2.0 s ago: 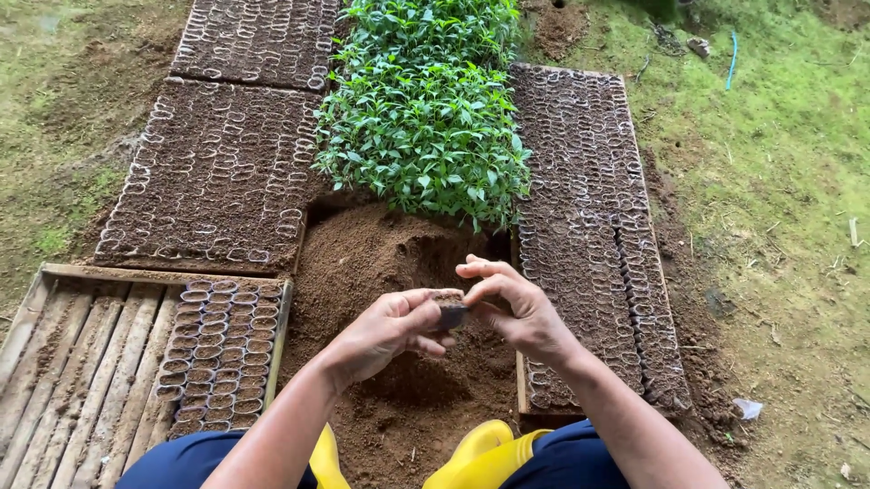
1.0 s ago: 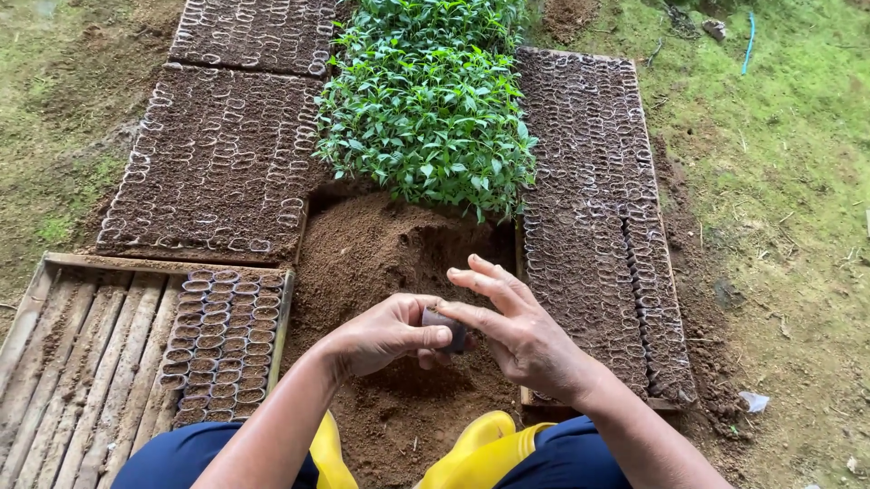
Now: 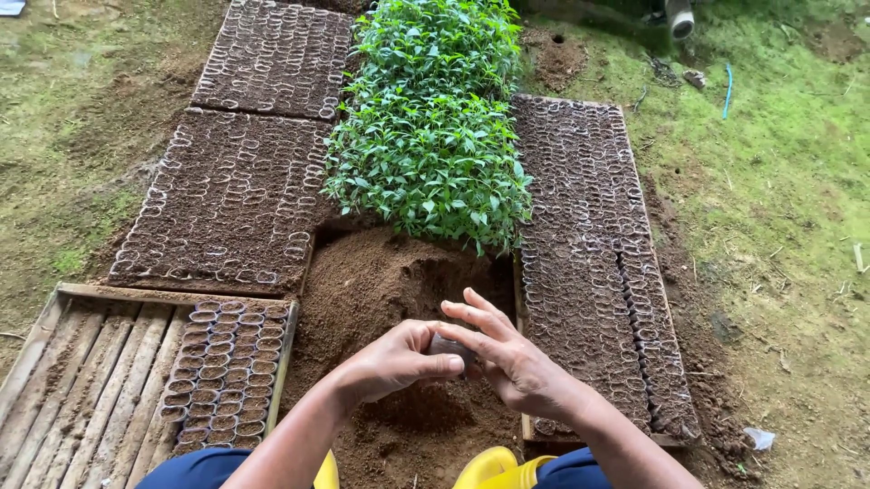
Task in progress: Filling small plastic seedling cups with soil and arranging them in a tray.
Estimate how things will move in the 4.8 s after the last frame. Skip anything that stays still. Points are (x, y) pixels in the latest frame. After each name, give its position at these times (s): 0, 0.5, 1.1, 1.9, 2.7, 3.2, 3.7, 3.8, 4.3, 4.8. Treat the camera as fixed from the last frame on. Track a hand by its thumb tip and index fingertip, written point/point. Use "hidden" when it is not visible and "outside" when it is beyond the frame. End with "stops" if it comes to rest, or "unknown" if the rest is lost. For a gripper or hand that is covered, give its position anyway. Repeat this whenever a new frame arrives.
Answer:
soil-filled plastic seedling cup: (450, 353) (438, 350) (122, 400) (170, 432) (163, 431) hidden hidden hidden hidden hidden
left hand: (464, 368)/(474, 357) (459, 367)/(464, 362) (153, 405)/(137, 386) (171, 432)/(166, 427) (168, 425)/(172, 425) (156, 422)/(171, 424) (160, 389)/(148, 384) (144, 413)/(128, 401) (179, 432)/(178, 453) (172, 422)/(171, 439)
right hand: (492, 363)/(440, 327) (485, 365)/(437, 333) (532, 309)/(524, 261) (515, 314)/(499, 287) (502, 322)/(487, 299) (516, 320)/(498, 296) (536, 293)/(520, 289) (541, 298)/(527, 289) (525, 308)/(515, 297) (521, 311)/(512, 300)

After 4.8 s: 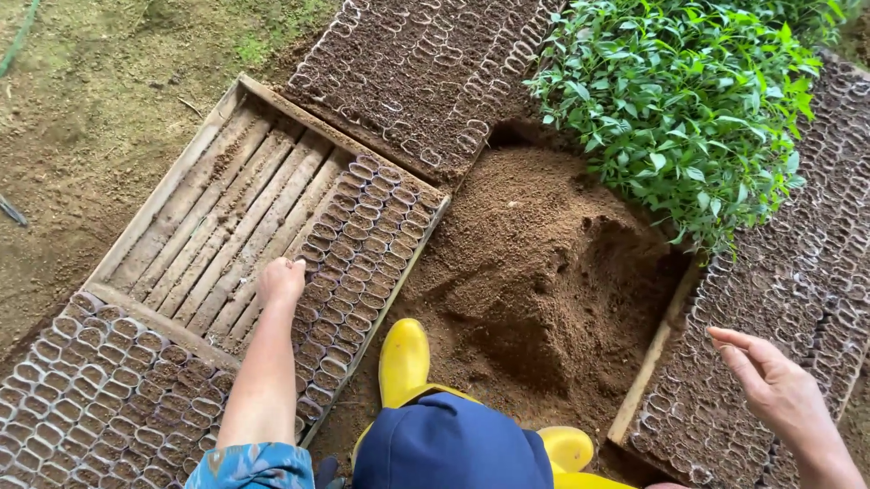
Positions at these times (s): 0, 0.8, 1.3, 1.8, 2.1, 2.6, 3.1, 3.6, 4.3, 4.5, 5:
empty translucent plastic seedling cup: hidden hidden hidden outside outside outside (764, 345) (705, 342) (705, 368) (705, 359) (705, 367)
left hand: (299, 261)/(296, 277) (289, 227)/(276, 218) unknown
right hand: (726, 352)/(712, 330) (845, 378)/(828, 367) outside outside outside outside (779, 376)/(777, 357) (736, 359)/(712, 335) (738, 371)/(714, 366) (759, 377)/(720, 349) (727, 383)/(717, 381)

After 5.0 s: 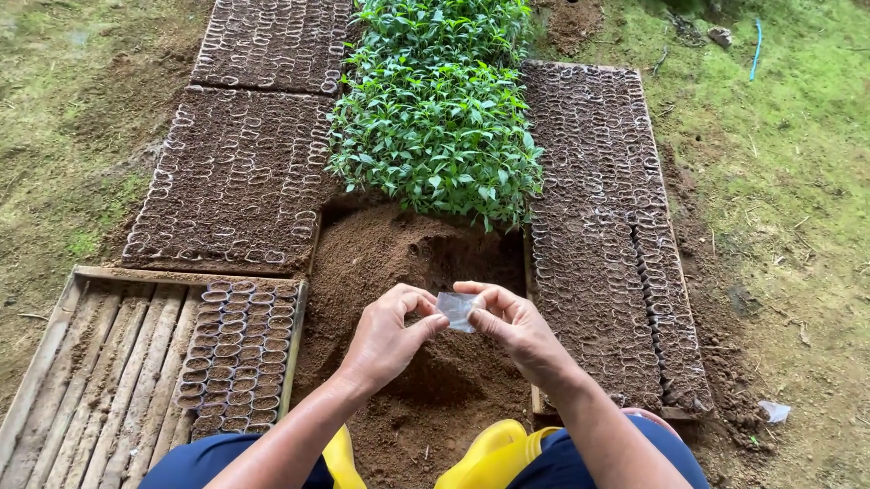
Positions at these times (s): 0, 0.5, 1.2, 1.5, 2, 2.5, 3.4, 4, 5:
empty translucent plastic seedling cup: (457, 311) (456, 314) (452, 333) (454, 336) (451, 338) (461, 309) (463, 319) (453, 318) (463, 315)
left hand: (444, 321)/(437, 323) (442, 323)/(435, 322) (443, 334)/(433, 330) (444, 336)/(434, 334) (443, 335)/(434, 331) (453, 326)/(458, 306) (455, 329)/(446, 327) (439, 313)/(436, 318) (447, 317)/(438, 319)
right hand: (466, 314)/(468, 316) (466, 321)/(460, 288) (458, 346)/(459, 332) (457, 345)/(457, 328) (459, 345)/(462, 343) (474, 312)/(468, 309) (466, 326)/(462, 319) (467, 326)/(462, 320) (462, 335)/(457, 330)

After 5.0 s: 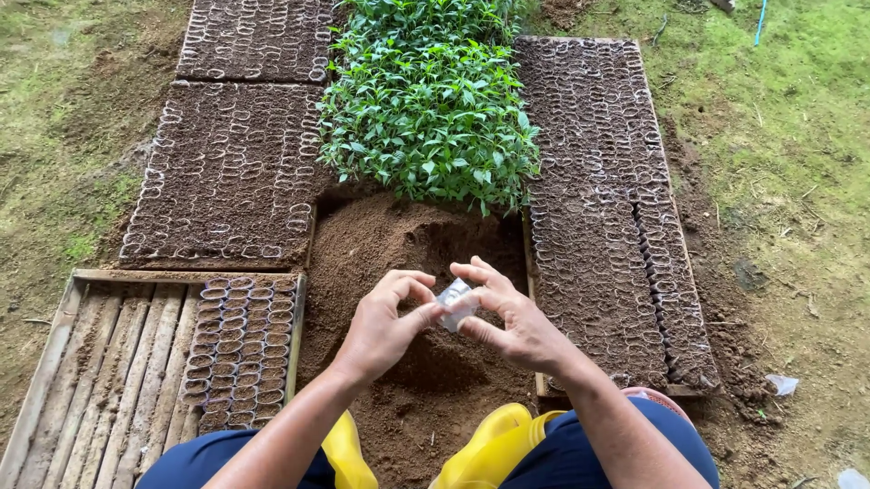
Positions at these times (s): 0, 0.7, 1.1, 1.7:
empty translucent plastic seedling cup: (457, 303) (461, 304) (452, 297) (453, 329)
left hand: (441, 306)/(432, 308) (452, 317)/(438, 312) (444, 311)/(433, 306) (447, 334)/(452, 317)

